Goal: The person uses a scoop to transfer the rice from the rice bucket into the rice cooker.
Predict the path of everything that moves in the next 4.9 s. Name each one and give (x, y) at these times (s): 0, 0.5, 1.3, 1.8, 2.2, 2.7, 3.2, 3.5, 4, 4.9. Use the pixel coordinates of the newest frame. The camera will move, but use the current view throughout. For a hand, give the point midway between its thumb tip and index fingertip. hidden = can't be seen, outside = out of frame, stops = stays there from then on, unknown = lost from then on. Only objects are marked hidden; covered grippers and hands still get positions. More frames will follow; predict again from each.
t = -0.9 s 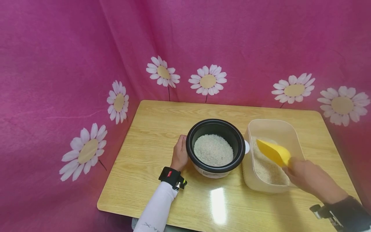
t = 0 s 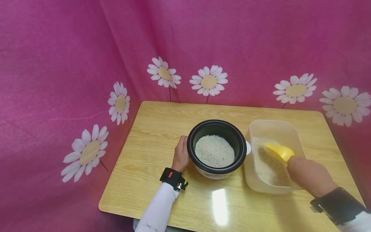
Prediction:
yellow plastic scoop: (284, 153) (280, 162) (278, 166) (274, 168) (272, 168) (270, 167) (269, 164) (268, 162) (269, 155) (274, 150)
right hand: (292, 168) (289, 172) (283, 175) (279, 174) (277, 175) (276, 173) (274, 171) (272, 169) (268, 163) (273, 157)

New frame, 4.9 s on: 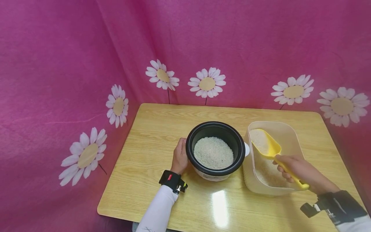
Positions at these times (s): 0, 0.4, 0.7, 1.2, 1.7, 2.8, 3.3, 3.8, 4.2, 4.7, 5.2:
yellow plastic scoop: (272, 151) (276, 150) (278, 151) (280, 148) (257, 151) (240, 147) (240, 142) (240, 141) (247, 140) (268, 141) (281, 148)
right hand: (272, 158) (275, 157) (277, 159) (277, 157) (260, 161) (243, 160) (246, 156) (247, 154) (253, 154) (271, 155) (283, 159)

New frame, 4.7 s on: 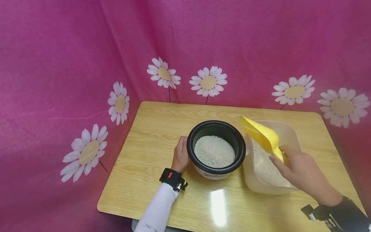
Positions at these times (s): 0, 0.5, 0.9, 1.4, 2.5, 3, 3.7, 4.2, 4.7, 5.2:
yellow plastic scoop: (269, 140) (282, 147) (284, 156) (281, 158) (281, 161) (279, 166) (279, 174) (277, 175) (274, 174) (272, 174)
right hand: (272, 154) (284, 158) (288, 168) (286, 170) (289, 173) (287, 174) (285, 179) (284, 179) (279, 177) (278, 178)

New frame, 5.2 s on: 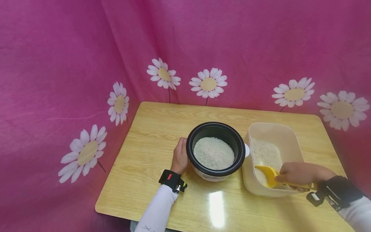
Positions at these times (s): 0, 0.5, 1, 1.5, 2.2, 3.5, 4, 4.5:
yellow plastic scoop: (271, 177) (271, 176) (270, 176) (267, 169) (264, 164) (265, 164) (265, 162) (267, 156)
right hand: (278, 180) (279, 180) (280, 179) (274, 174) (267, 171) (267, 170) (267, 168) (267, 162)

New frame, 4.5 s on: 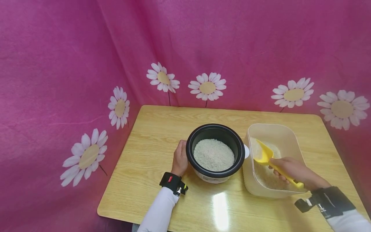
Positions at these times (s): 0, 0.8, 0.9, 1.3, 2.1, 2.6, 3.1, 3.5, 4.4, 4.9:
yellow plastic scoop: (267, 157) (272, 153) (273, 153) (278, 152) (266, 151) (249, 153) (236, 156) (235, 154) (237, 143) (238, 141)
right hand: (267, 163) (272, 159) (273, 159) (277, 159) (267, 160) (253, 163) (240, 166) (238, 165) (244, 156) (245, 154)

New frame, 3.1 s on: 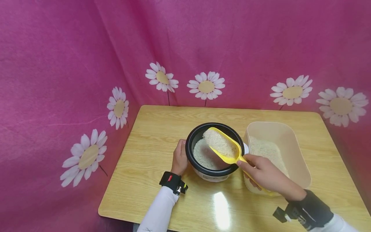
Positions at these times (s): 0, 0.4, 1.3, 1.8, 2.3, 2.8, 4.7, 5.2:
yellow plastic scoop: (235, 154) (234, 152) (236, 142) (237, 140) (242, 137) (268, 135) hidden (267, 166)
right hand: (240, 165) (237, 163) (243, 155) (244, 152) (248, 151) (271, 149) unknown

